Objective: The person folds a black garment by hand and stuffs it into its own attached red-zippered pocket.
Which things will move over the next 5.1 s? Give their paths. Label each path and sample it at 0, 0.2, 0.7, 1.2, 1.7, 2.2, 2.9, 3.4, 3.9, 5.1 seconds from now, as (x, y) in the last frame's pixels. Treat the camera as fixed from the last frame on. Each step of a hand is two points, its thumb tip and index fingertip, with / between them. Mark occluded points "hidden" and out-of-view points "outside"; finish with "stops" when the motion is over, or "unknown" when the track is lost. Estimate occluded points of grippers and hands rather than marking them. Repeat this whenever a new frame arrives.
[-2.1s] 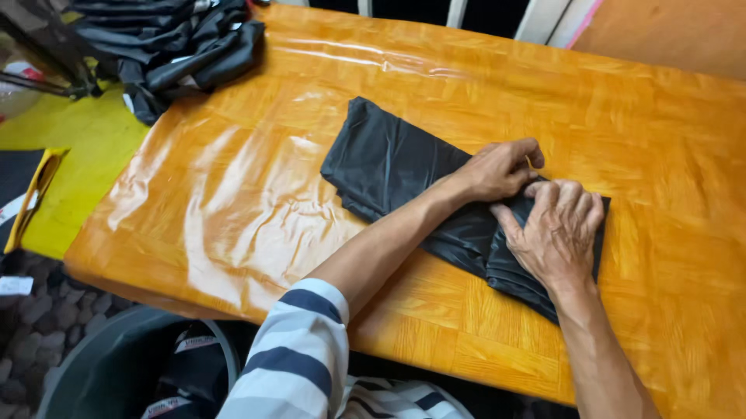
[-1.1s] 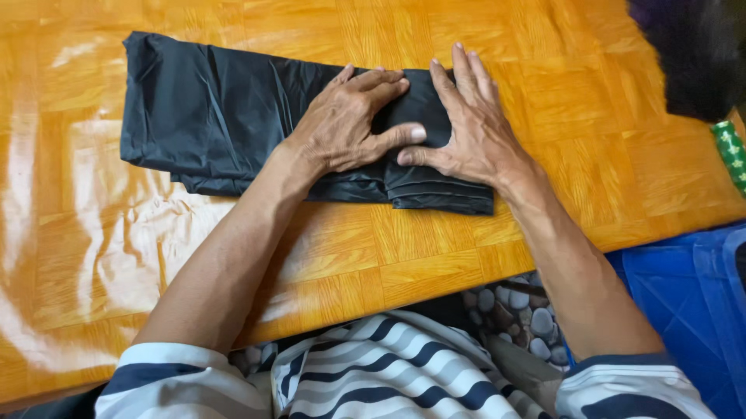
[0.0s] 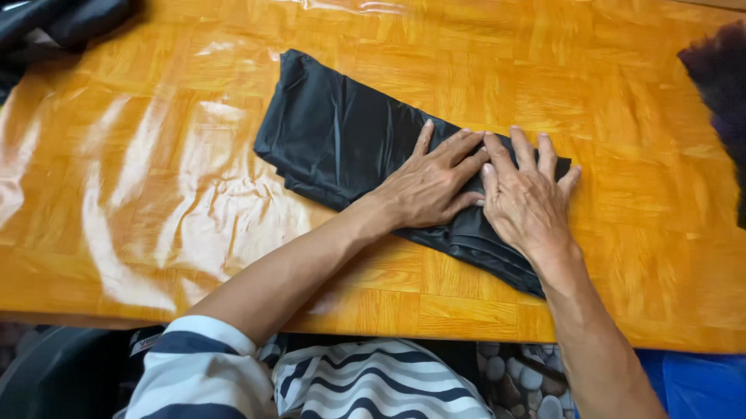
black folded garment: (402, 175) (404, 173) (417, 171) (427, 168) (468, 182) (464, 191) (457, 191) (457, 190) (454, 186) (418, 191)
left hand: (488, 211)/(494, 158) (477, 183)/(459, 123) (348, 150)/(242, 139) (366, 142)/(348, 140) (408, 178)/(446, 140) (514, 184)/(474, 113) (457, 188)/(476, 144) (458, 185)/(474, 125) (468, 184)/(477, 139) (462, 223)/(468, 185)
right hand: (488, 178)/(487, 143) (468, 184)/(478, 141) (466, 180)/(483, 144) (467, 181)/(485, 145) (474, 177)/(486, 145) (485, 183)/(488, 157) (466, 181)/(487, 142) (464, 179)/(506, 138) (465, 176)/(491, 152) (485, 139)/(495, 137)

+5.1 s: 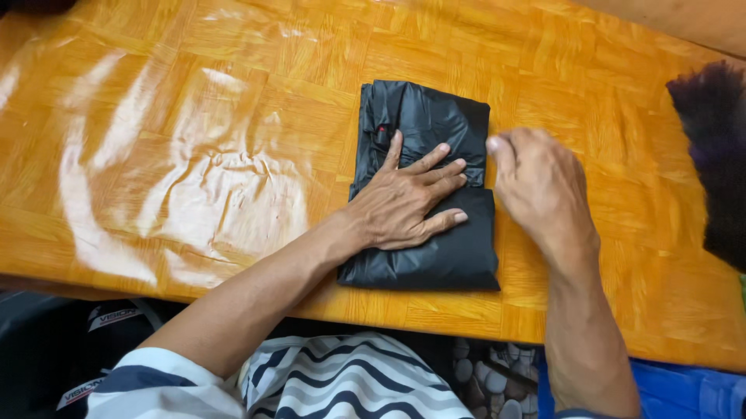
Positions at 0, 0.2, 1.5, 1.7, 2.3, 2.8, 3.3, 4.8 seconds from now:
black folded garment: (422, 186) (422, 189) (421, 182) (434, 188) (448, 190) (458, 192) (461, 190) (490, 198)
left hand: (463, 221)/(471, 186) (463, 224)/(466, 183) (465, 198)/(463, 166) (462, 192)/(468, 159) (406, 141)/(386, 54) (424, 167)/(424, 72) (410, 178)/(453, 125) (465, 220)/(499, 172)
right hand: (494, 142)/(501, 142) (444, 95)/(440, 89) (466, 185)/(479, 183) (484, 197)/(482, 181) (454, 198)/(457, 165) (453, 195)/(465, 158) (451, 196)/(455, 174) (511, 222)/(503, 197)

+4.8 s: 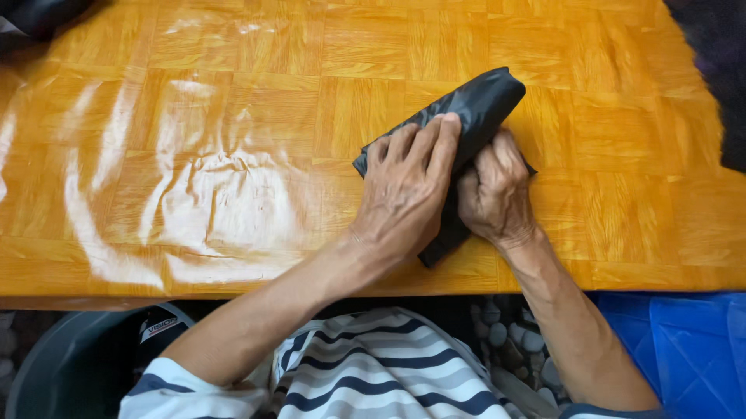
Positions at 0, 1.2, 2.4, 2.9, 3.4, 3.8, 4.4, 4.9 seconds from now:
black folded garment: (452, 151) (452, 168) outside (402, 17) outside (435, 5) (453, 29) (461, 30)
left hand: (430, 178)/(451, 123) (458, 231)/(469, 221) outside outside/(359, 31) (438, 55)/(396, 18) (424, 77)/(390, 19) (435, 97)/(408, 41) (439, 95)/(416, 45)
right hand: (479, 172)/(468, 148) (490, 131)/(522, 130) (438, 60)/(440, 52) (397, 115)/(406, 87) (442, 84)/(512, 16) (392, 108)/(416, 95) (413, 96)/(434, 102) (405, 96)/(455, 80)

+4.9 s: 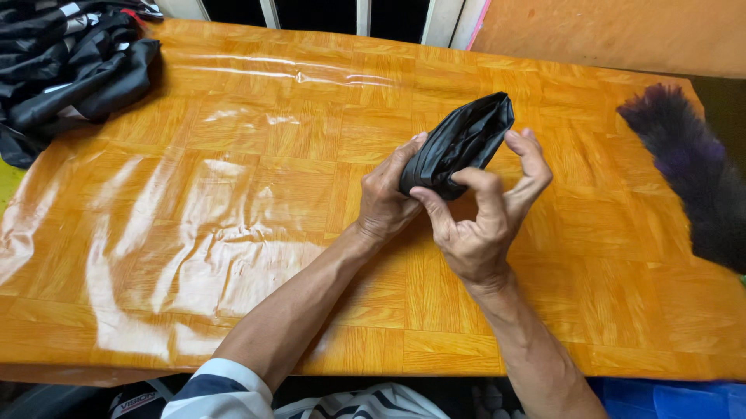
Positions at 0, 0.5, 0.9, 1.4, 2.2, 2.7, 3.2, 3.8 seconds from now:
black folded garment: (459, 144) (463, 166) (476, 181) (475, 182) (458, 198) (376, 125) (367, 115) (382, 98)
left hand: (441, 188)/(421, 149) (437, 186)/(432, 157) (464, 217)/(454, 184) (470, 213)/(455, 181) (469, 217)/(451, 197) (349, 110)/(363, 124) (343, 110)/(355, 136) (377, 110)/(363, 117)
right hand: (415, 194)/(456, 185) (504, 170)/(527, 133) (545, 175)/(517, 138) (515, 128)/(518, 147) (430, 150)/(452, 142) (440, 143)/(452, 136) (375, 179)/(392, 179) (381, 172)/(392, 161)

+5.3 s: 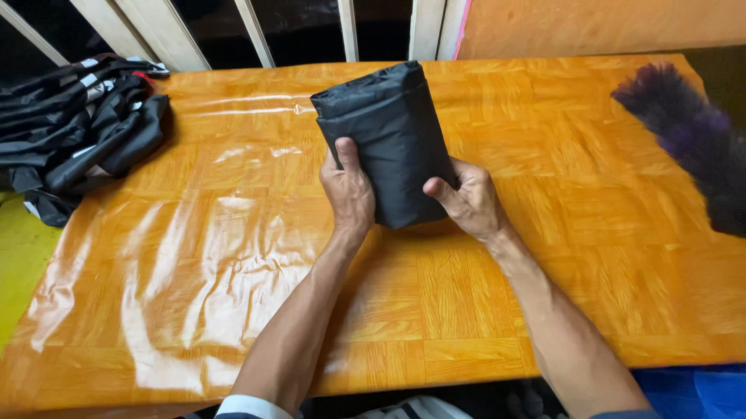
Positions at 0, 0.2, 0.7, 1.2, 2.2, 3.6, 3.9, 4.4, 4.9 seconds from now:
black folded garment: (387, 145) (435, 166) (445, 175) (406, 177) (404, 191) (401, 175) (398, 160) (394, 127) (332, 127)
left hand: (337, 135)/(360, 151) (416, 190)/(388, 177) (412, 179)/(402, 175) (374, 142)/(392, 175) (369, 165)/(366, 148) (342, 164)/(340, 150) (331, 152)/(316, 132) (337, 162)/(311, 128) (260, 152)/(289, 141)
right hand: (418, 179)/(426, 187) (483, 164)/(461, 155) (448, 157)/(473, 161) (416, 160)/(442, 192) (381, 225)/(395, 188) (393, 226)/(410, 238) (434, 206)/(449, 215) (487, 156)/(489, 145) (378, 135)/(383, 142)

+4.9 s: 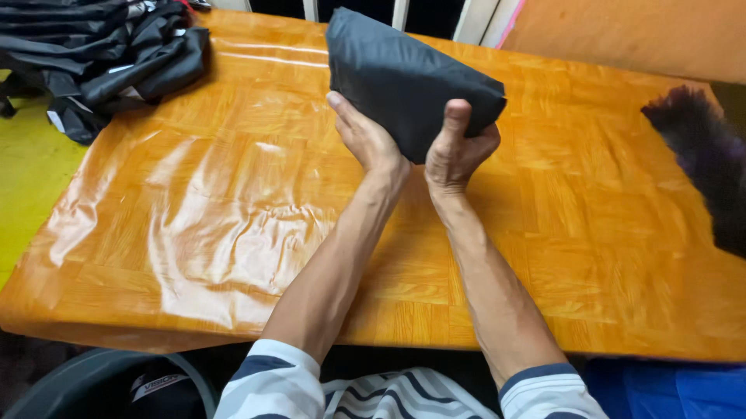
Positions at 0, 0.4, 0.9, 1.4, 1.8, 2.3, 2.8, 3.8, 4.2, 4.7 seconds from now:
black folded garment: (410, 84) (448, 89) (468, 159) (446, 223) (446, 224) (404, 206) (367, 181) (346, 177) (340, 213) (346, 192)
black pouch with red zipper: hidden hidden hidden hidden hidden hidden hidden (66, 18) (21, 10) outside
left hand: (341, 93)/(357, 93) (421, 102)/(405, 105) (476, 140)/(440, 149) (469, 182)/(430, 182) (449, 177)/(421, 184) (401, 143)/(372, 110) (358, 151)/(343, 141) (335, 148)/(340, 142) (337, 145)/(332, 167) (340, 156)/(347, 149)
right hand: (456, 100)/(452, 110) (516, 118)/(543, 105) (496, 128)/(487, 147) (446, 170)/(458, 190) (442, 164)/(458, 187) (397, 200)/(407, 182) (361, 177)/(371, 167) (300, 17)/outside (94, 16)/(84, 12) (162, 14)/outside

